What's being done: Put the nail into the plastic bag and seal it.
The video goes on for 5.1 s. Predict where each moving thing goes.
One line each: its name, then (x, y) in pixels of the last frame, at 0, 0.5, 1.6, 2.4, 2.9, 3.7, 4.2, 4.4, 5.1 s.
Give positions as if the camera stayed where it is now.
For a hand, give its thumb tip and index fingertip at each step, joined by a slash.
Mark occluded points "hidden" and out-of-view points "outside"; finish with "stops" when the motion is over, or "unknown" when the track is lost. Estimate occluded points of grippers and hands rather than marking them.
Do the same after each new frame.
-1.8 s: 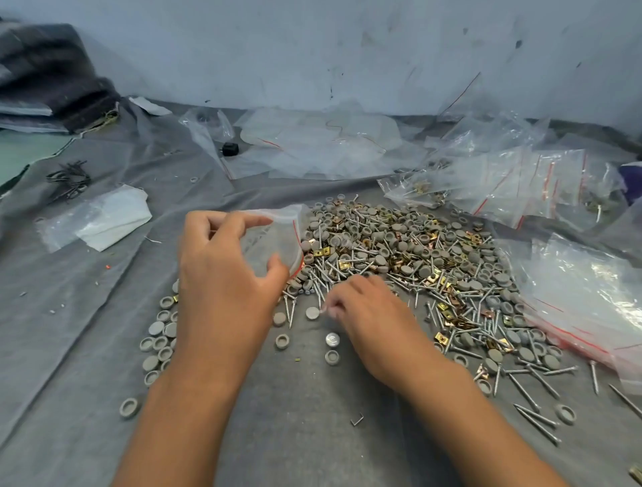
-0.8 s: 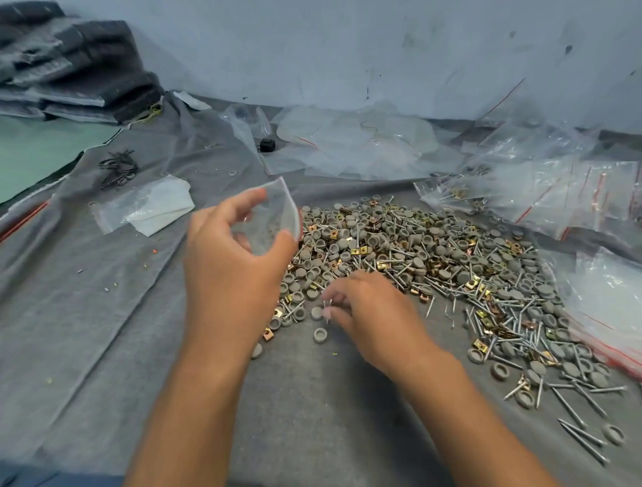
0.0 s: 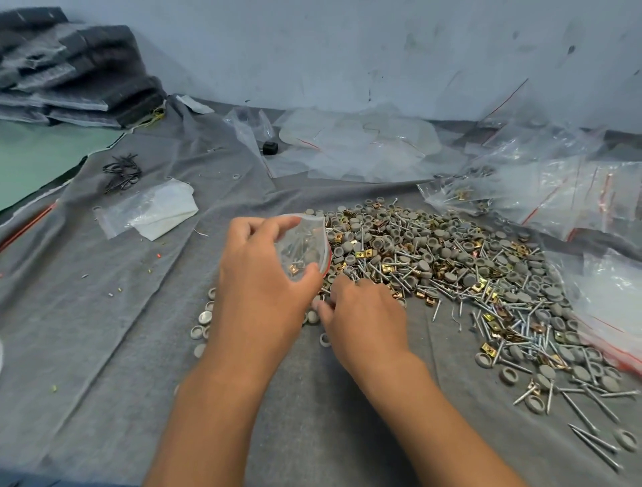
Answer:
clear zip bag with red seal: (303, 246) (309, 251) (318, 251) (335, 256) (349, 251) (373, 252) (396, 272) (394, 270) (390, 265)
steel nail: hidden hidden (359, 286) (382, 245) (362, 266) hidden hidden hidden hidden
grey plastic cap: hidden hidden hidden hidden hidden (417, 271) (451, 225) hidden hidden
left hand: (314, 262)/(299, 214) (321, 266)/(308, 221) (336, 269)/(318, 219) (353, 274)/(339, 223) (367, 268)/(354, 215) (362, 268)/(380, 228) (406, 290)/(404, 235) (412, 285)/(407, 233) (402, 282)/(397, 228)
right hand: (319, 288)/(336, 285) (357, 303)/(356, 291) (355, 287)/(366, 288) (397, 247)/(394, 252) (424, 243)/(423, 246) (414, 274)/(414, 271) (449, 234)/(437, 221) (414, 265)/(407, 246) (414, 270)/(409, 257)

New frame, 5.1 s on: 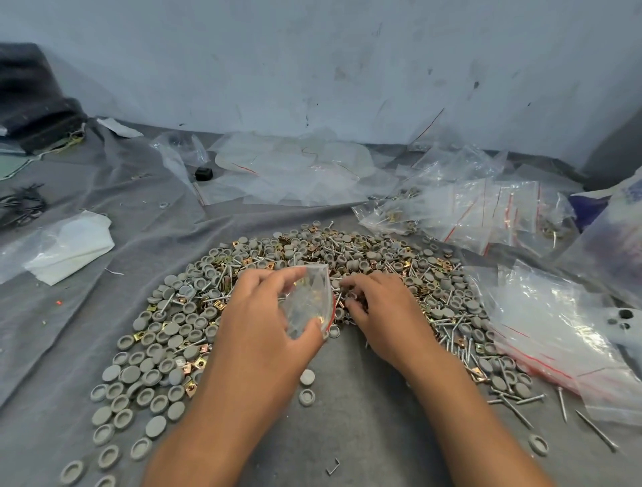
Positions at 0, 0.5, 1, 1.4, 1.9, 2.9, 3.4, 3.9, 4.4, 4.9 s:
grey plastic cap: hidden (357, 288) (357, 265) hidden hidden hidden hidden hidden hidden hidden
left hand: (321, 315)/(313, 260) (320, 314)/(310, 258) (327, 318)/(317, 263) (324, 318)/(317, 265) (324, 320)/(316, 263) (325, 320)/(317, 261) (326, 320)/(318, 263) (331, 322)/(324, 267) (325, 318)/(316, 263) (324, 319)/(316, 264)
right hand: (345, 296)/(341, 282) (356, 294)/(355, 281) (356, 266)/(358, 267) (357, 281)/(355, 273) (358, 303)/(356, 297) (358, 301)/(361, 298) (352, 310)/(350, 306) (337, 290)/(342, 291) (376, 285)/(379, 281) (353, 322)/(350, 317)

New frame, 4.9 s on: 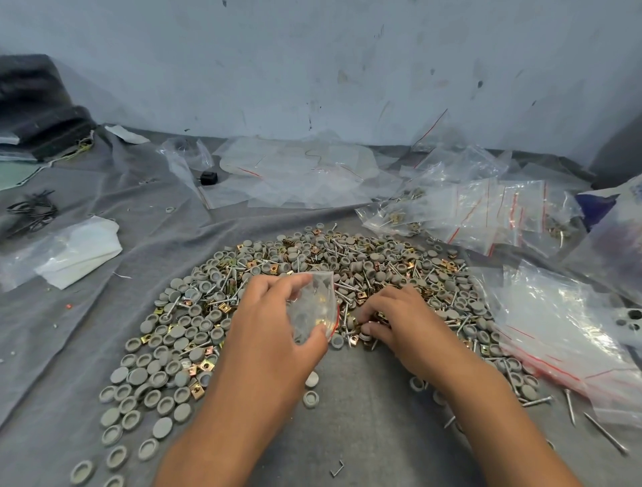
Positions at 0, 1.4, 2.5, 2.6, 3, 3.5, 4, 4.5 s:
small brass clip: hidden (367, 340) (352, 285) (327, 302) hidden hidden hidden hidden
small brass clip: hidden hidden hidden hidden hidden (384, 315) (376, 289) (381, 265)
right hand: (357, 324)/(353, 318) (365, 339)/(362, 326) (346, 298)/(351, 270) (326, 313)/(334, 281) (375, 316)/(366, 303) (387, 309)/(377, 303) (380, 281)/(370, 283) (379, 268)/(378, 259)

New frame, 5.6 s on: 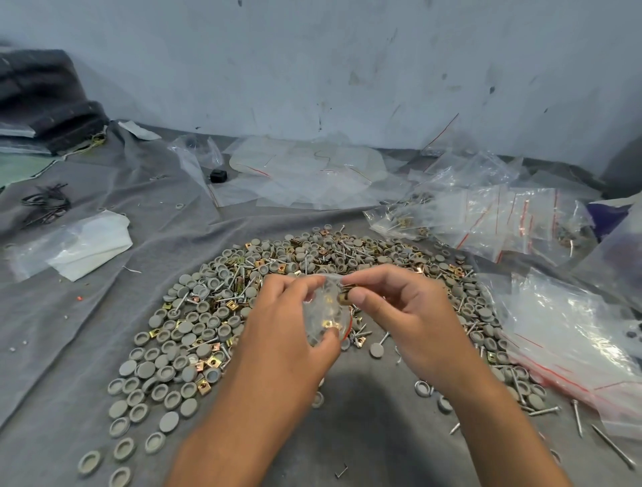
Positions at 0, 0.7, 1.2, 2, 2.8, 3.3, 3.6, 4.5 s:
clear zip bag with red seal: (327, 309) (343, 306) (358, 333) (369, 341) (373, 346) (387, 348) (384, 349) (398, 335)
left hand: (340, 325)/(334, 270) (341, 293)/(332, 276) (350, 294)/(329, 266) (360, 301)/(336, 262) (382, 307)/(341, 274) (382, 309)/(355, 264) (381, 316)/(351, 289) (385, 325)/(332, 272)
right hand: (353, 294)/(342, 283) (386, 270)/(383, 263) (396, 275)/(391, 269) (391, 295)/(401, 248) (393, 303)/(392, 296) (406, 306)/(389, 301) (394, 316)/(379, 303) (428, 310)/(438, 279)

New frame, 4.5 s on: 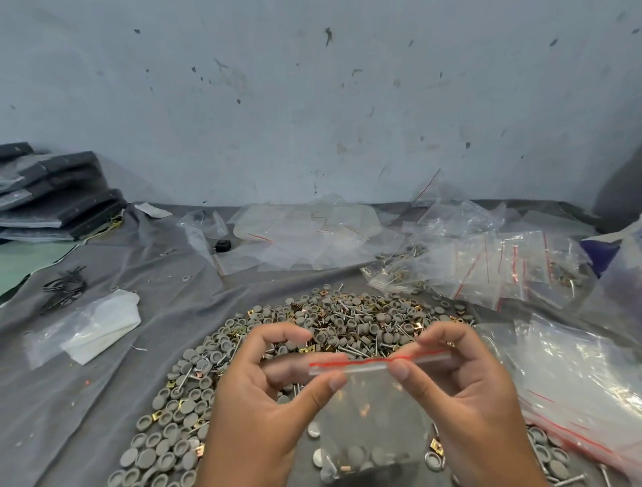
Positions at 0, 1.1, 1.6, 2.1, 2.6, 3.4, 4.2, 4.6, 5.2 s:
clear zip bag with red seal: (371, 417) (364, 418) (366, 426) (367, 424) (399, 298) (400, 246) stops
clear zip bag with red seal: hidden hidden hidden hidden hidden (566, 378) (317, 360) (347, 387) (314, 390)
left hand: (364, 405)/(316, 350) (347, 376)/(311, 358) (365, 381)/(325, 355) (365, 379)/(329, 351) (311, 331)/(294, 307) (324, 341)/(324, 327) (295, 337)/(280, 327) (383, 406)/(359, 379) (288, 393)/(294, 398)
right hand: (401, 386)/(416, 348) (375, 377)/(401, 332) (371, 384)/(398, 348) (371, 382)/(389, 335) (387, 237)/(390, 224) (561, 377)/(561, 372) (378, 386)/(368, 358) (355, 376)/(368, 355) (329, 410)/(342, 377)

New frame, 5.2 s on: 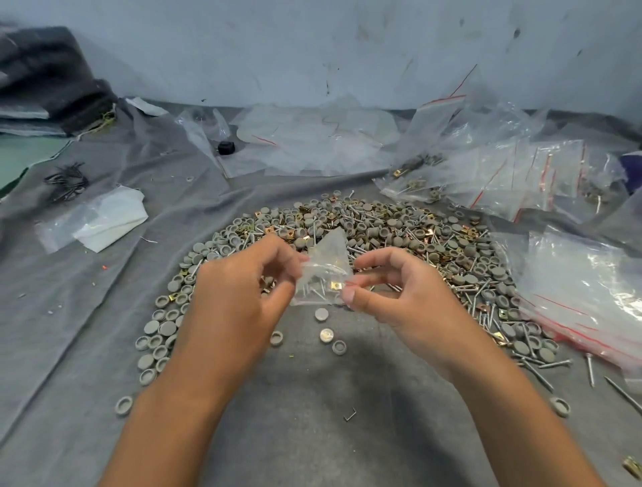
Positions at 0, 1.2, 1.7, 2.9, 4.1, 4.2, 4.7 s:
clear zip bag with red seal: (324, 271) (310, 267) (317, 257) (311, 289) (318, 289) stops
left hand: (298, 272)/(305, 273) (326, 297)/(316, 247) (332, 299)/(337, 256) (331, 301)/(323, 251) (336, 300)/(331, 252) stops
right hand: (337, 291)/(352, 264) (326, 347)/(326, 341) (325, 288)/(327, 271) (341, 269)/(337, 268) (362, 289)/(368, 287) (362, 282)/(365, 278) (346, 288)/(348, 291)

